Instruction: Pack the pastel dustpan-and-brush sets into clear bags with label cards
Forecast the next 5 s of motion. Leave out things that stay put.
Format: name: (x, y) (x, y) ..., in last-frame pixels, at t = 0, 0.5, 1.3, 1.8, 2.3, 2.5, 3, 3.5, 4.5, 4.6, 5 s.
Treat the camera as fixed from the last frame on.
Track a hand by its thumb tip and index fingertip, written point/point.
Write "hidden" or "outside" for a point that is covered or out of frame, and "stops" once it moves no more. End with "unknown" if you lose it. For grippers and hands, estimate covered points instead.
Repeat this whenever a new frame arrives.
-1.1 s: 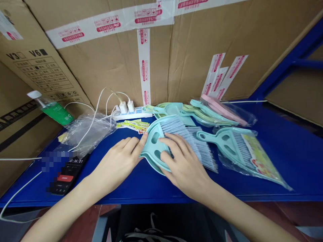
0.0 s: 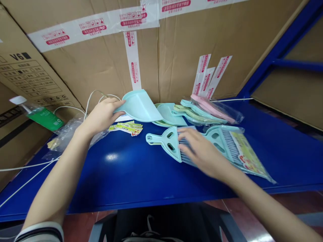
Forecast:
teal hand brush: (176, 143) (192, 142) (192, 142) (192, 142) (192, 142) (192, 142) (192, 142) (187, 145) (183, 148) stops
teal dustpan: (139, 107) (160, 110) (161, 108) (164, 109) (175, 112) (171, 111) (166, 111) stops
teal hand brush: (226, 143) (226, 143) (226, 143) (226, 143) (226, 143) (226, 143) (226, 143) (226, 143) (263, 173) (261, 179) (160, 151)
teal dustpan: (221, 133) (221, 133) (221, 133) (221, 133) (221, 133) (221, 133) (221, 133) (221, 133) (254, 158) (252, 163) (155, 137)
clear plastic bag: (238, 153) (238, 153) (238, 153) (238, 153) (238, 153) (238, 153) (238, 153) (238, 153) (272, 182) (267, 190) (168, 155)
yellow label card: (246, 151) (246, 151) (246, 151) (246, 151) (246, 151) (246, 151) (246, 151) (246, 151) (291, 182) (290, 193) (177, 147)
left hand: (124, 111)/(126, 103) (146, 107)/(149, 104) (147, 103)/(151, 98) (151, 105)/(154, 99) (163, 111)/(165, 112) (158, 109)/(161, 109) (156, 108)/(159, 108) (158, 138)/(176, 141) (231, 161)/(246, 157) (225, 166)/(244, 161) (135, 155)/(147, 142)
right hand: (179, 142)/(176, 142) (204, 138)/(194, 131) (198, 122)/(191, 119) (202, 115)/(199, 119) (206, 114)/(204, 118) (206, 114)/(204, 118) (210, 114)/(204, 113) (246, 163)/(242, 146) outside/(318, 241) outside (234, 177)/(239, 183)

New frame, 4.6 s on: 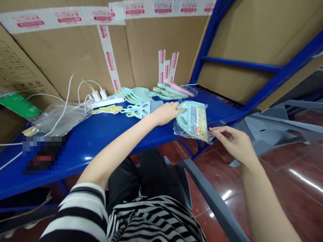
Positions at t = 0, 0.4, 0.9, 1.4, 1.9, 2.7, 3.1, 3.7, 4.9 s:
teal hand brush: (190, 119) (137, 116) (117, 119) (117, 117) (119, 117) (130, 129) (122, 120) (117, 116) (126, 99)
teal dustpan: (188, 114) (131, 109) (109, 114) (109, 114) (111, 114) (123, 133) (116, 124) (113, 121) (125, 105)
clear plastic bag: (193, 124) (141, 122) (119, 124) (119, 124) (120, 124) (130, 133) (122, 126) (117, 124) (70, 116)
yellow label card: (201, 122) (147, 113) (127, 116) (127, 115) (130, 114) (114, 112) stops
left hand: (171, 114)/(182, 111) (117, 119)/(125, 111) (99, 122)/(105, 115) (98, 122)/(104, 114) (99, 122)/(104, 114) (106, 129)/(115, 122) (101, 124)/(106, 117) (97, 121)/(101, 114) (66, 123)/(74, 120)
right hand: (209, 131)/(210, 136) (169, 110)/(173, 113) (126, 110)/(123, 108) (127, 111)/(128, 114) (127, 113)/(127, 111) (99, 106)/(99, 104) (117, 101)/(118, 104) (123, 110)/(119, 111) (133, 96)/(129, 95)

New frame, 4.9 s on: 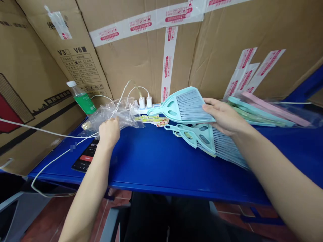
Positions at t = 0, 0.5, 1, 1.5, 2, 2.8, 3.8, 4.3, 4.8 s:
teal hand brush: (181, 108) (178, 111) (181, 122) (182, 124) (218, 138) (242, 148) stops
teal dustpan: (177, 114) (173, 117) (173, 129) (170, 118) (179, 96) (199, 103) stops
pink hand brush: hidden hidden hidden hidden hidden hidden hidden (243, 95) (187, 126)
pink dustpan: (275, 109) (275, 109) (275, 109) (275, 109) (275, 109) (275, 109) (264, 99) (230, 98) (180, 130)
clear plastic bag: (295, 113) (295, 113) (295, 113) (295, 113) (295, 113) (295, 113) (282, 107) (236, 104) (184, 139)
yellow label card: hidden hidden hidden hidden hidden hidden hidden (286, 90) (201, 125)
left hand: (114, 124)/(120, 121) (132, 123)/(125, 121) (155, 129)/(160, 117) (157, 130)/(160, 117) (167, 105)/(162, 100) (187, 101)/(191, 93) (255, 98)/(263, 92) (215, 96)/(225, 92) (159, 128)/(174, 124)
right hand: (196, 106)/(189, 103) (192, 109)/(184, 104) (200, 102)/(192, 107) (176, 135)/(183, 137) (223, 149)/(222, 152) (217, 115)/(216, 109) (274, 99)/(255, 99) (268, 81)/(247, 92) (211, 119)/(202, 114)

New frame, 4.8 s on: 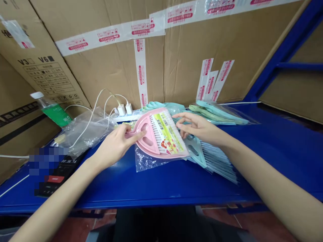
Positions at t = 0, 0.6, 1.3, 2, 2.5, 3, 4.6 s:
pink hand brush: (156, 134) (152, 141) (152, 142) (157, 141) (163, 145) (155, 137) (158, 131)
pink dustpan: (152, 138) (147, 145) (147, 146) (152, 147) (155, 154) (148, 145) (153, 137)
clear plastic bag: (157, 147) (151, 153) (151, 154) (155, 155) (159, 165) (150, 152) (147, 144)
yellow label card: (168, 133) (164, 141) (164, 142) (173, 129) (155, 97) (123, 127) (123, 127)
left hand: (130, 139)/(144, 133) (122, 145)/(141, 140) (122, 146)/(140, 141) (123, 148)/(142, 141) (124, 153)/(143, 144) (121, 149)/(137, 140) (130, 152)/(144, 146)
right hand: (175, 127)/(170, 121) (167, 133)/(161, 131) (165, 136)/(173, 140) (173, 130)/(168, 113) (164, 101)/(162, 94) unknown

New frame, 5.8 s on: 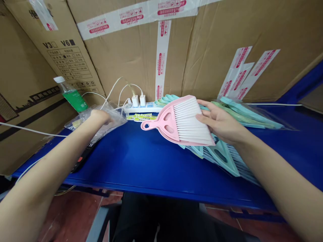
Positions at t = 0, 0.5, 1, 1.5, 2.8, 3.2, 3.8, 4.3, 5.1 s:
pink hand brush: (178, 122) (178, 123) (176, 124) (178, 121) (208, 133) (226, 143) stops
pink dustpan: (173, 129) (173, 130) (171, 130) (175, 127) (190, 97) (192, 98) (192, 98) (199, 102) (193, 99)
teal dustpan-and-brush set: (248, 112) (248, 112) (248, 112) (248, 112) (248, 112) (238, 103) (252, 106) (254, 105) (249, 104)
clear plastic bag: (265, 116) (265, 116) (265, 116) (265, 116) (265, 116) (277, 113) (272, 109) (274, 110) (252, 107)
right hand: (190, 114)/(187, 102) (190, 114)/(187, 102) (189, 116)/(184, 103) (194, 113)/(187, 104) (204, 135)/(220, 147) (230, 116)/(230, 101) (217, 113)/(221, 102) (222, 108)/(227, 98) (247, 103)/(239, 92)

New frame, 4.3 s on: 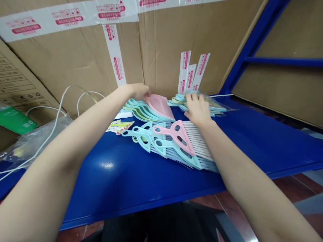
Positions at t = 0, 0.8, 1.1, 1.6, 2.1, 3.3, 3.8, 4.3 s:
pink dustpan: (158, 106) (152, 103) stops
teal dustpan-and-brush set: (199, 102) (196, 102) (193, 101) (152, 114) (133, 132) (132, 136) (142, 154) (113, 129)
clear plastic bag: (213, 104) (199, 104) (193, 104) (156, 119) (133, 147) (131, 151) (141, 180) (114, 145)
yellow label card: hidden hidden hidden (162, 113) (146, 130) (152, 127) (119, 129) (92, 130)
left hand: (146, 103)/(149, 99) (182, 104)/(185, 95) (178, 99)/(183, 97) (128, 122)/(137, 114) (103, 146)/(114, 135) (100, 150)/(114, 139) (93, 167)/(111, 150) (84, 149)/(98, 136)
right hand: (179, 108)/(181, 98) (194, 102)/(188, 93) (205, 95)/(197, 89) (166, 109)/(163, 110) (148, 127)/(150, 123) (154, 125)/(152, 119) unknown

